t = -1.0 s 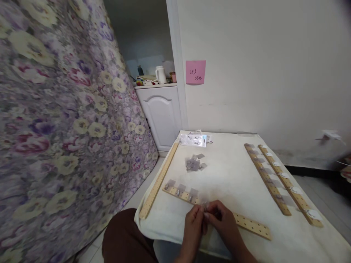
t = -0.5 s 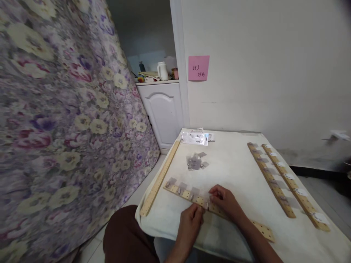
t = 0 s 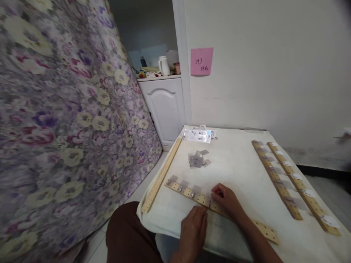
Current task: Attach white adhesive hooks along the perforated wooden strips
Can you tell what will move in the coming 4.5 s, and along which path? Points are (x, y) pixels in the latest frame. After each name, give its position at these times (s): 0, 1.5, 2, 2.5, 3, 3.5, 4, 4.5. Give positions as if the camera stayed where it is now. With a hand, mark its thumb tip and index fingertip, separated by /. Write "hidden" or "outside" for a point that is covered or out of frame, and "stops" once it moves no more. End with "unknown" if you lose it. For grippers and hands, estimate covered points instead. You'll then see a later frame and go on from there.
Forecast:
right hand: (214, 195)/(213, 195) (214, 196)/(214, 196) (214, 195)/(214, 196) (213, 194)/(214, 196) (209, 198)/(212, 195) (209, 197)/(211, 193) (202, 167)/(207, 159) (208, 171)/(206, 168)

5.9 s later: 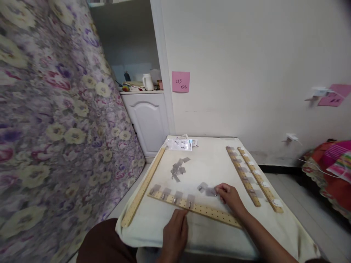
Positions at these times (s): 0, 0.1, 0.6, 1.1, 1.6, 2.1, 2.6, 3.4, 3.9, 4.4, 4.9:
clear square adhesive hook: (212, 192) (212, 191) (218, 188) (217, 189) (206, 210) (205, 212) (207, 214) (206, 209) stops
clear square adhesive hook: (209, 191) (209, 191) (214, 184) (214, 185) (220, 189) stops
left hand: (185, 219)/(189, 212) (184, 219)/(189, 213) (184, 218)/(188, 213) (184, 220)/(188, 216) (203, 213)/(204, 224) (201, 213)/(203, 225) (204, 218)/(209, 226) (201, 228)/(206, 221) (197, 230)/(204, 213) stops
right hand: (217, 188)/(216, 192) (218, 189)/(217, 192) (223, 187)/(222, 190) (221, 187)/(222, 191) (209, 204)/(210, 206) (209, 208)/(210, 207) (207, 206)/(209, 208) (206, 200)/(204, 202) stops

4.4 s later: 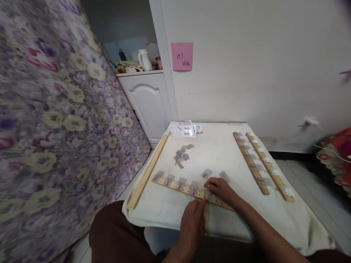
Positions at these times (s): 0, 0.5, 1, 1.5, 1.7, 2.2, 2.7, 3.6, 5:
right hand: (208, 187)/(206, 189) (208, 186)/(206, 189) (209, 186)/(206, 188) (208, 193)/(206, 188) (208, 193)/(206, 188) (207, 192)/(205, 185) (210, 187)/(208, 185) (207, 193)/(207, 186) (209, 194)/(209, 187)

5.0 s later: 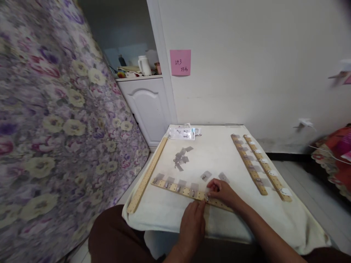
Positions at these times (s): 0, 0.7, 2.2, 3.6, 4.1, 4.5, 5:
left hand: (199, 218)/(206, 201) (198, 217)/(205, 200) (192, 199)/(194, 194) (193, 207)/(196, 202) (203, 211)/(205, 198) (205, 213)/(208, 200) (205, 214)/(208, 201)
right hand: (209, 195)/(208, 189) (211, 187)/(209, 187) (201, 185)/(202, 187) (215, 187)/(212, 187) (215, 191)/(211, 189) (215, 188)/(210, 187) (214, 188)/(209, 187)

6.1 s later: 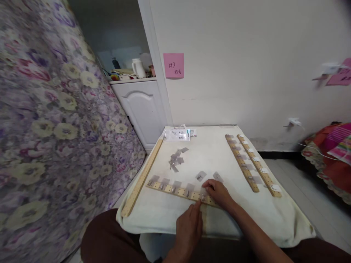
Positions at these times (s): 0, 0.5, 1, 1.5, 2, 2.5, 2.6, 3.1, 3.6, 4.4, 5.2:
clear square adhesive hook: (218, 177) (218, 177) (218, 177) (218, 177) (218, 177) (216, 177) (216, 177) (215, 188) (212, 193) (219, 198) (220, 201)
left hand: (198, 215)/(201, 201) (197, 217)/(201, 201) (197, 218)/(201, 202) (197, 217)/(201, 201) (197, 216)/(201, 203) (198, 218)/(202, 209) (199, 220)/(203, 212) (210, 195)/(215, 201) (214, 199)/(216, 209) (220, 203)/(221, 214) (222, 224)/(227, 227)
right hand: (208, 188)/(204, 188) (209, 188)/(204, 188) (204, 194)/(205, 189) (203, 195)/(203, 187) (222, 177)/(222, 176) (224, 179)/(223, 180) (223, 178)/(222, 179) (226, 192)/(223, 193) (225, 193)/(218, 192) (226, 185)/(222, 191) (221, 194)/(220, 194)

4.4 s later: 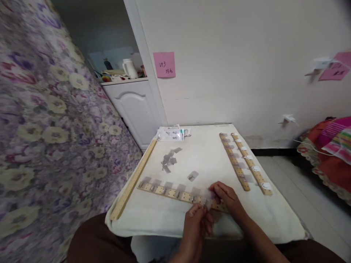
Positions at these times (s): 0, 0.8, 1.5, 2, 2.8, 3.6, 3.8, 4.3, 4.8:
left hand: (207, 204)/(209, 216) (210, 226)/(215, 228) (207, 219)/(213, 214) (205, 220)/(213, 206) (204, 221)/(212, 207) stops
right hand: (215, 186)/(210, 192) (211, 195)/(210, 195) (212, 194)/(211, 195) (213, 193)/(212, 194) (214, 193)/(213, 195) (213, 195)/(212, 194) (213, 195)/(212, 194) (211, 198)/(212, 195) (211, 199)/(210, 192)

